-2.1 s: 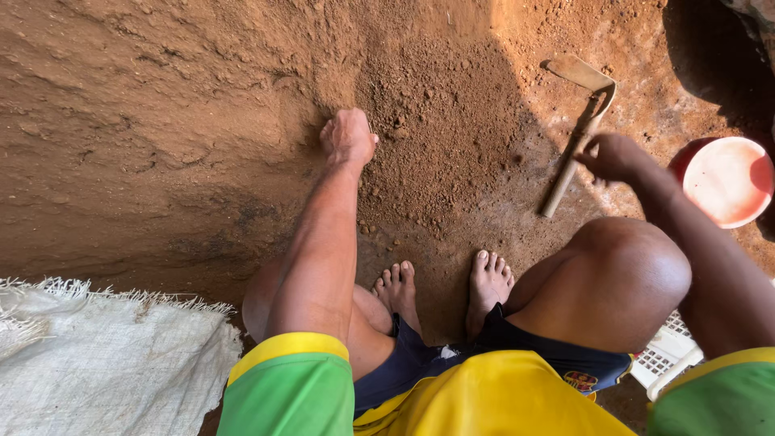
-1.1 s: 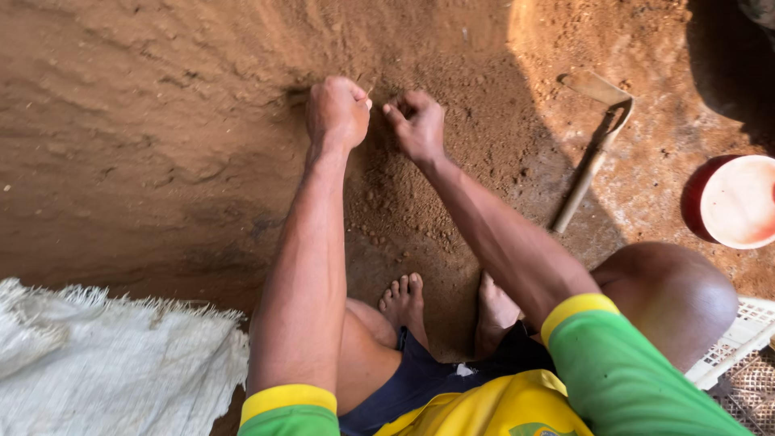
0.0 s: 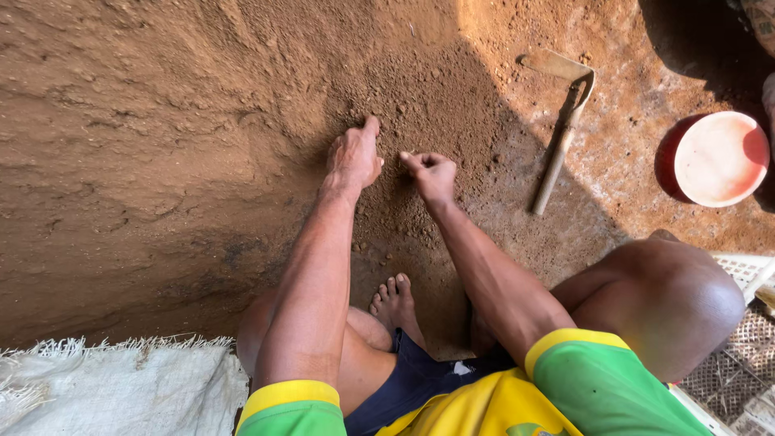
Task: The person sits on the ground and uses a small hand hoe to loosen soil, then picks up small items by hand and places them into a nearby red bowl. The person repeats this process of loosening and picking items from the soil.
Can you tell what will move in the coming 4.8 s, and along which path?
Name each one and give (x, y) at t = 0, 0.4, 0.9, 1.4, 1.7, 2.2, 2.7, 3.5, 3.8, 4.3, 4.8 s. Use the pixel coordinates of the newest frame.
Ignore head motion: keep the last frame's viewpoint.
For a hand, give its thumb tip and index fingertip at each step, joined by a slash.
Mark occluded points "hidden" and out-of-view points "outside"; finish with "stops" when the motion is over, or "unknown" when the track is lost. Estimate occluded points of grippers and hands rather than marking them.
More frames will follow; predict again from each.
small thin root bits: hidden hidden hidden hidden hidden hidden hidden hidden (389, 171) (378, 198) (407, 197)
left hand: (366, 153)/(372, 130) (370, 146)/(378, 154) (393, 135)/(389, 128) (407, 146)/(403, 132) (405, 144)/(416, 134) (410, 141)/(416, 128) (395, 143)/(409, 126) (384, 137)/(403, 114) (369, 126)/(383, 121) (344, 185)/(337, 173) (378, 184)/(372, 181)
right hand: (408, 159)/(410, 165) (469, 156)/(466, 149) (472, 143)/(473, 137) (469, 158)/(464, 154) (467, 162)/(466, 159) (460, 160)/(457, 159) (438, 165)/(438, 163) (420, 130)/(419, 138) (404, 165)/(402, 170) (387, 193)/(386, 197) (424, 197)/(418, 199)

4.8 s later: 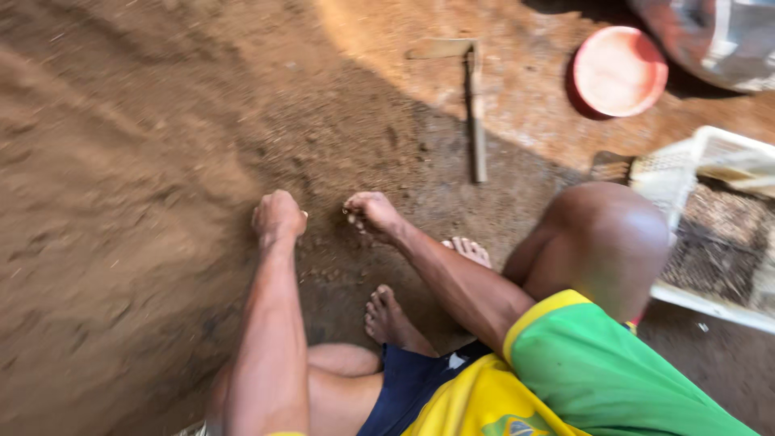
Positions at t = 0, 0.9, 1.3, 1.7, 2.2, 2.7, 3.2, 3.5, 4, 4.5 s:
small hand hoe with wooden handle: (476, 99) (476, 99) (476, 99) (476, 99) (495, 87) outside (363, 186) (310, 102) (336, 193) (320, 30)
small thin root bits: (346, 208) (521, 125) (603, 86) stops
left hand: (305, 207)/(299, 208) (364, 148)/(355, 140) (353, 141)/(332, 116) (345, 145)/(319, 114) (376, 198)/(365, 157) (322, 194)/(299, 173) (312, 239)/(258, 257) (317, 246)/(273, 248) (308, 221)/(280, 248) (310, 220)/(315, 224)
right hand: (354, 202)/(349, 206) (672, 35)/(673, 59) (667, 57)/(662, 49) (585, 124)/(587, 130) (488, 109)/(488, 102) (354, 38)/(359, 22) (394, 194)/(393, 196) (352, 147)/(336, 132) (373, 191)/(374, 190) (346, 59)/(332, 45)

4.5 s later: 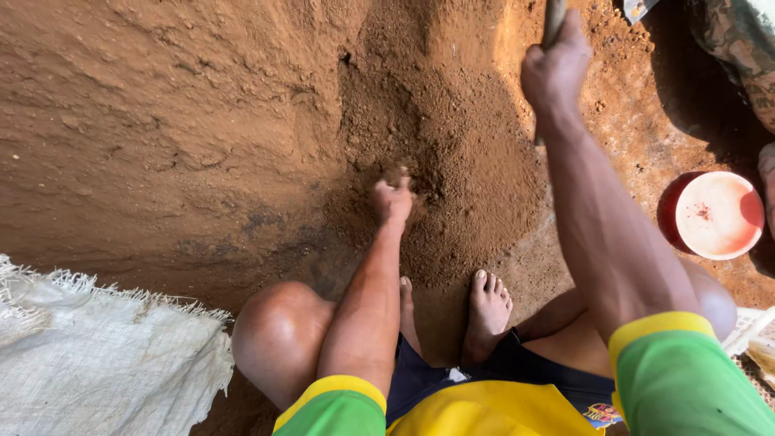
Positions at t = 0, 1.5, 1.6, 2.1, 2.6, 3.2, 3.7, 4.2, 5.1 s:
small hand hoe with wooden handle: (555, 18) (614, 108) (625, 127) (617, 187) stops
left hand: (405, 176)/(405, 183) (417, 162)/(410, 157) (423, 147)/(418, 159) (446, 129)/(456, 130) (456, 129)/(462, 137) (438, 108)/(439, 117) (414, 150)/(404, 124) (456, 153)/(449, 122) (474, 144)/(483, 135)
right hand: (545, 58)/(544, 38) (588, 150)/(592, 139) (598, 161)/(606, 153) (484, 139)/(478, 111) (466, 132)/(465, 126) (472, 129)/(469, 143) (437, 206)/(428, 190) (481, 146)/(470, 140) (482, 139)/(478, 167)

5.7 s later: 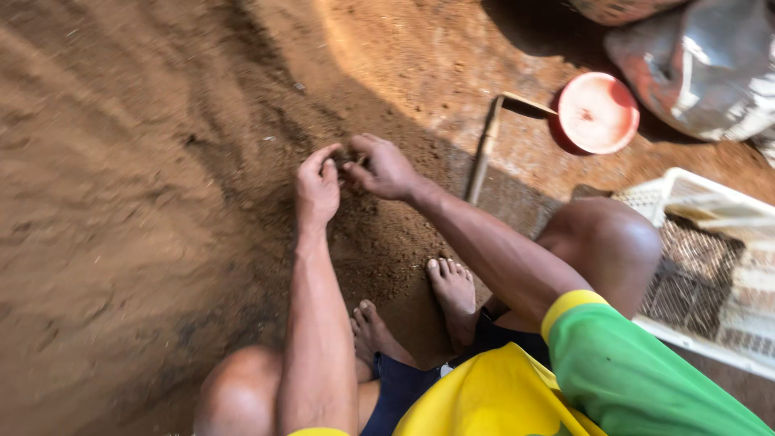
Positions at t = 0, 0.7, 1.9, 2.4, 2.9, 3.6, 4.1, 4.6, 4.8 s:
small brown dirt-covered chunk: (348, 157) hidden (545, 92) stops
left hand: (331, 159)/(337, 146) (369, 195)/(355, 162) (292, 189)/(292, 184) (301, 192)/(303, 185) (258, 190)/(250, 196) (243, 173)/(220, 175) (236, 176)/(212, 177) (230, 181)/(208, 175) (230, 183)/(206, 176)
right hand: (349, 167)/(350, 154) (459, 144)/(453, 144) (354, 161)/(343, 161) (329, 135)/(332, 144) (242, 81)/(238, 77) (214, 71)/(212, 69) (179, 65)/(175, 66) (177, 70)/(176, 76) (203, 58)/(201, 62)

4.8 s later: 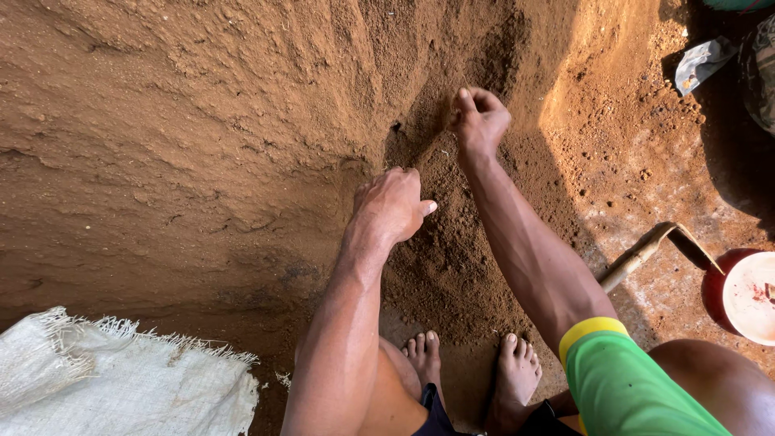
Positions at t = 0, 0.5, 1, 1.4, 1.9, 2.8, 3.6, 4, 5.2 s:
left hand: (430, 208)/(410, 187) (427, 208)/(406, 185) (431, 213)/(410, 182) (429, 212)/(406, 185) (450, 216)/(433, 187) (385, 191)/(380, 194) (370, 207)/(350, 182) (377, 204)/(357, 179) (392, 208)/(376, 182)
right hand: (464, 89)/(459, 91) (430, 64)/(428, 65) (450, 57)/(450, 55) (484, 83)/(485, 78) (568, 110)/(568, 112) (525, 183)/(526, 169) (406, 167)/(402, 166) (389, 162)/(388, 167) (467, 166)/(460, 156)

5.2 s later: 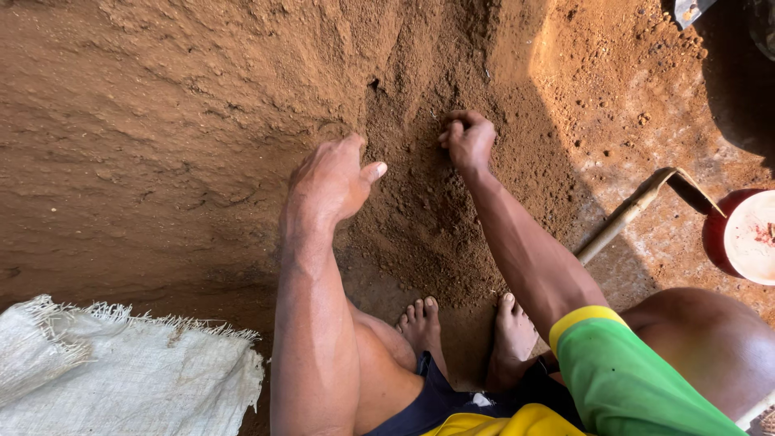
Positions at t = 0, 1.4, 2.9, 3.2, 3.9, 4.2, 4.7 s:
left hand: (376, 176)/(358, 148) (399, 173)/(380, 143) (560, 183)/(549, 147) (486, 176)/(468, 143) (466, 167)/(452, 139) (460, 172)/(446, 144) (465, 177)/(451, 152)
right hand: (457, 126)/(448, 115) (492, 93)/(490, 93) (696, 193)/(699, 184) (581, 102)/(580, 94) (555, 181)/(539, 179) (588, 154)/(573, 140) (555, 178)/(552, 183)

